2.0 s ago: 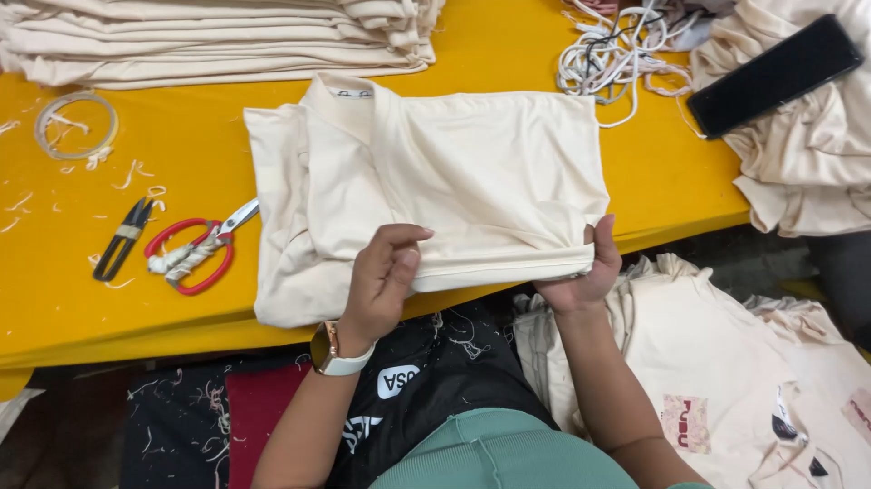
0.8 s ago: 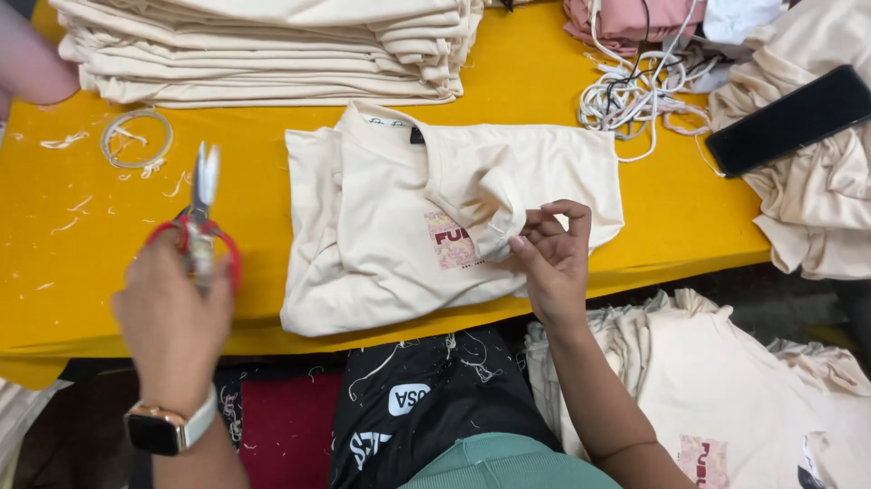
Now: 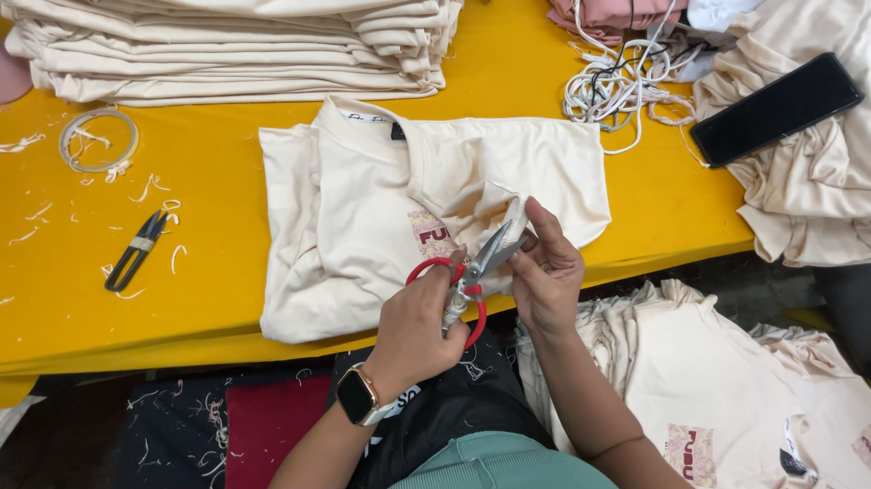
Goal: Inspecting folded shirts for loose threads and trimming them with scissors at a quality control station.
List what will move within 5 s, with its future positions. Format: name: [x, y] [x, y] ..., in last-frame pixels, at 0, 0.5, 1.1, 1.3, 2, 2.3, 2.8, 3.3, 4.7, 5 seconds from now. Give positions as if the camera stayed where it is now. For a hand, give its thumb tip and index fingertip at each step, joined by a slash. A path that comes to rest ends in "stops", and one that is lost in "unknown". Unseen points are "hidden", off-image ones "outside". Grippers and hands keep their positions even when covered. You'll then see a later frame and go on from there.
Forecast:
red-handled scissors: [463, 283] [464, 285] [441, 276] [438, 281] [461, 284] [460, 289] [468, 284] stops
left hand: [456, 323]/[460, 282] [450, 326]/[461, 291] [436, 319]/[444, 284] [431, 323]/[438, 287] [449, 320]/[456, 283] [446, 324]/[458, 292] [455, 324]/[464, 295] [460, 320]/[467, 287] stops

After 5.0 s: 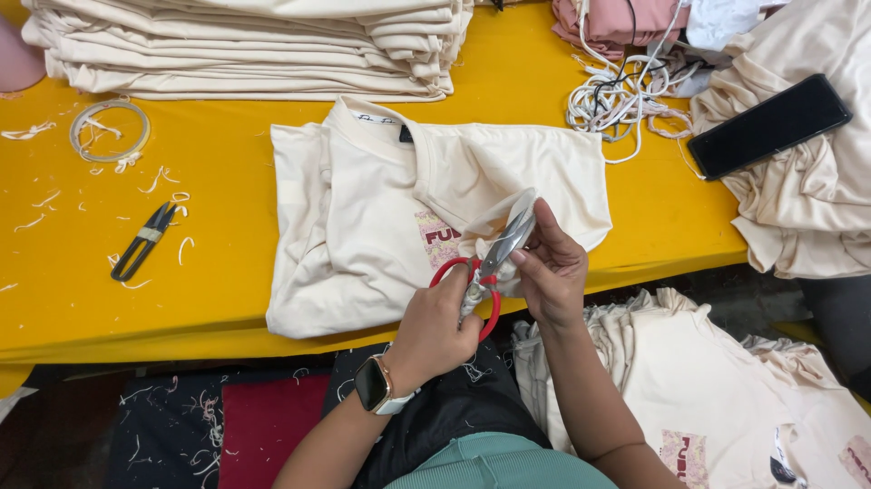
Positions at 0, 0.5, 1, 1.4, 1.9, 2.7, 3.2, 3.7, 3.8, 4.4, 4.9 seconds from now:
cream T-shirt with FUBU print: [429, 215] [428, 215] [428, 214] [427, 215] [427, 216] [425, 216] [430, 223] [433, 211] [448, 214] [462, 214] [458, 207]
red-handled scissors: [479, 278] [479, 280] [478, 280] [482, 274] [482, 274] [468, 242] [456, 283] [433, 279] [297, 217] [150, 227] [150, 227]
left hand: [467, 313]/[475, 281] [468, 319]/[474, 289] [469, 317]/[475, 291] [471, 313]/[480, 286] [478, 312]/[480, 286] [487, 267]/[472, 238] [465, 315]/[461, 293] [434, 302]/[419, 268] [304, 244]/[278, 223] [326, 125]/[333, 109] [351, 196]/[365, 187]
right hand: [513, 256]/[541, 206] [517, 250]/[548, 203] [510, 256]/[545, 204] [506, 264]/[540, 207] [505, 267]/[542, 205] [495, 280]/[539, 214] [573, 242]/[594, 165] [556, 245]/[561, 218] [686, 180]/[654, 185] [370, 129]/[380, 97] [514, 144]/[544, 56]

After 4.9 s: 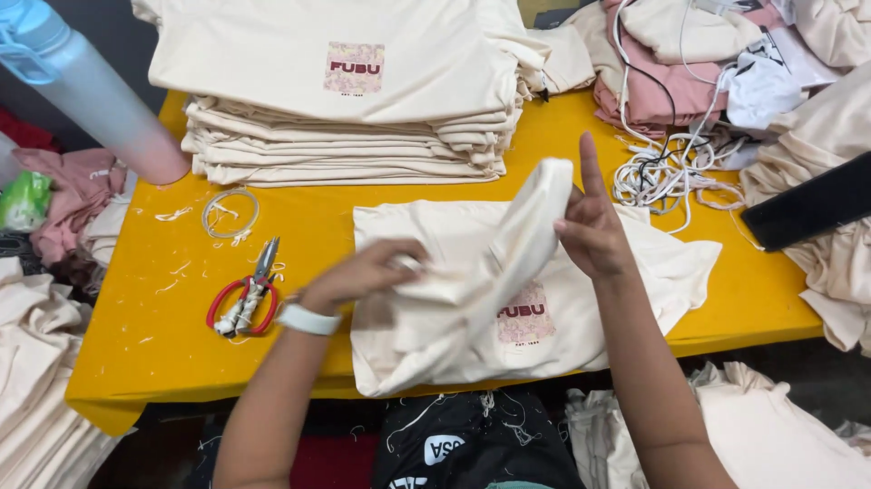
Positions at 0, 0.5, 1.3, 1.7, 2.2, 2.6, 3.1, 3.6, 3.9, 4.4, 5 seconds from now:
cream T-shirt with FUBU print: [510, 285] [501, 274] [519, 278] [512, 275] [514, 280] [517, 286] [524, 292] stops
left hand: [415, 275]/[427, 266] [315, 228]/[304, 224] [482, 234]/[475, 222] [469, 239]/[474, 238] [463, 349]/[470, 330] [500, 369]/[484, 342] [422, 351]/[427, 334] [406, 350]/[401, 291] [416, 322]/[392, 270] [433, 329]/[444, 293] [518, 314]/[543, 281]
right hand: [563, 228]/[588, 153] [377, 286]/[383, 212] [511, 363]/[491, 341] [517, 306]/[506, 304] [523, 325]/[511, 327] [549, 324]/[556, 330] [568, 321]/[561, 327] [608, 297]/[587, 279] [613, 285]/[577, 268] [645, 265]/[620, 311] [529, 176]/[515, 178]

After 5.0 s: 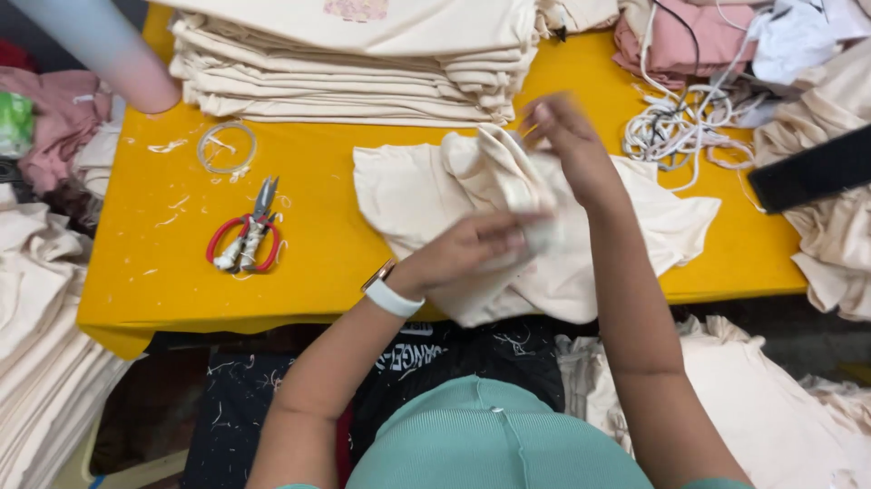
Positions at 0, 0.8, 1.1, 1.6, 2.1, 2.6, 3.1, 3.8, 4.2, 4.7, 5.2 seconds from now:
cream T-shirt with FUBU print: [533, 228] [527, 213] [532, 211] [544, 207] stops
red-handled scissors: [250, 232] [255, 228] [345, 229] [454, 247] [464, 244] [464, 251] [464, 250] [466, 252] [471, 248] [469, 249] [469, 255]
left hand: [524, 246]/[551, 214] [254, 246]/[233, 239] [356, 248]/[353, 224] [448, 277]/[448, 236] [455, 278]/[453, 237] [458, 285]/[461, 252] [458, 284]/[466, 250] [457, 287]/[465, 257] [465, 282]/[468, 252] [464, 284]/[466, 254] [460, 289]/[463, 263]
right hand: [542, 110]/[527, 113] [509, 193]/[529, 155] [510, 204]/[525, 167] [510, 210]/[543, 161] [504, 210]/[536, 163] [502, 216]/[531, 170] [503, 219]/[532, 174] [509, 216]/[527, 183] stops

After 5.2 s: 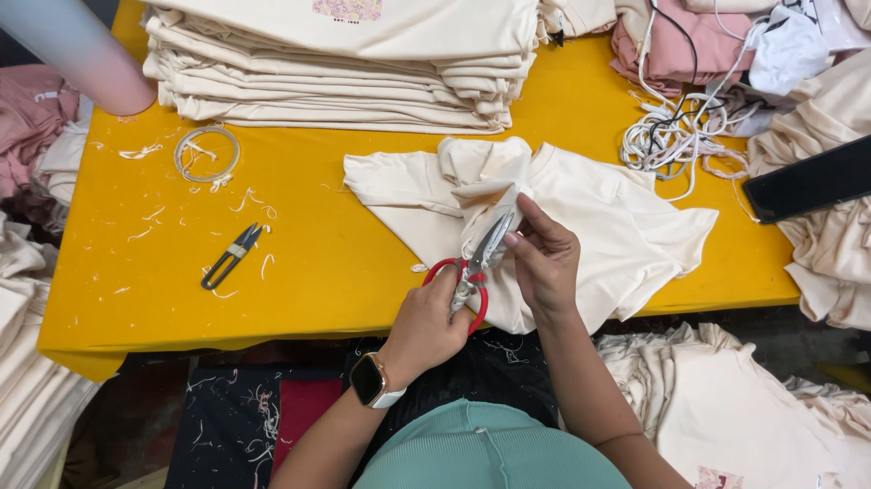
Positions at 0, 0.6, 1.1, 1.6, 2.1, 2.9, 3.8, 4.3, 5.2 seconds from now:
red-handled scissors: [470, 277] [470, 276] [472, 273] [445, 246] [444, 280] [450, 276] [462, 267] [463, 279] [464, 281]
left hand: [460, 312]/[463, 284] [461, 307]/[466, 279] [465, 308]/[470, 277] [477, 263]/[457, 243] [477, 306]/[457, 286] [466, 299]/[458, 282] [473, 286]/[463, 267] [475, 307]/[469, 280] [464, 317]/[462, 284]
right hand: [506, 240]/[526, 197] [507, 236]/[524, 202] [505, 245]/[531, 200] [502, 259]/[523, 202] [556, 227]/[582, 166] [597, 216]/[623, 150] [497, 247]/[509, 212] [508, 245]/[519, 210] [515, 251]/[546, 200]

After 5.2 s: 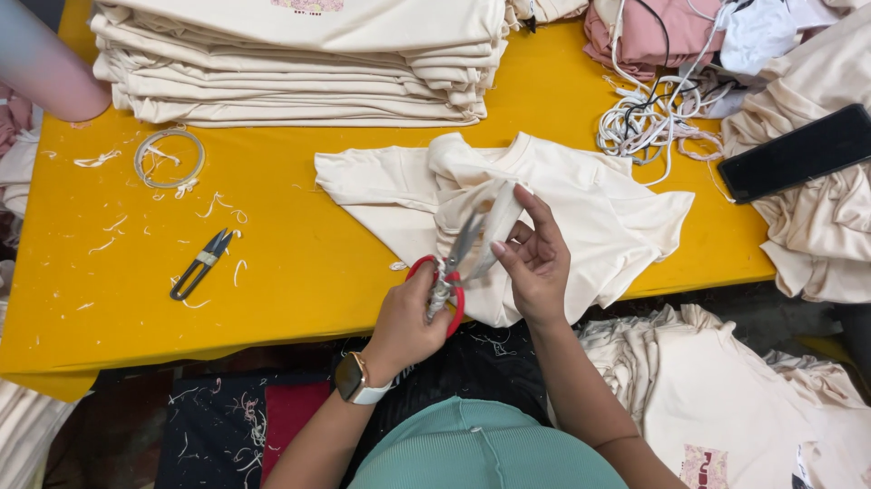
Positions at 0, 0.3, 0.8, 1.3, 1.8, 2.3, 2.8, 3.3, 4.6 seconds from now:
red-handled scissors: [445, 276] [438, 284] [454, 279] [457, 276] [456, 275] [452, 277] [453, 281] [459, 277] [413, 290]
left hand: [446, 312]/[442, 279] [435, 320]/[435, 285] [447, 315]/[450, 280] [452, 311]/[454, 276] [450, 308]/[453, 278] [447, 314]/[448, 275] [443, 314]/[450, 285] [451, 310]/[458, 282] [429, 316]/[420, 296]
right hand: [493, 243]/[522, 190] [496, 240]/[529, 176] [491, 243]/[527, 177] [489, 243]/[525, 180] [490, 244]/[525, 183] [490, 244]/[527, 181] [496, 238]/[528, 187] [493, 248]/[523, 193] [526, 227]/[543, 183]

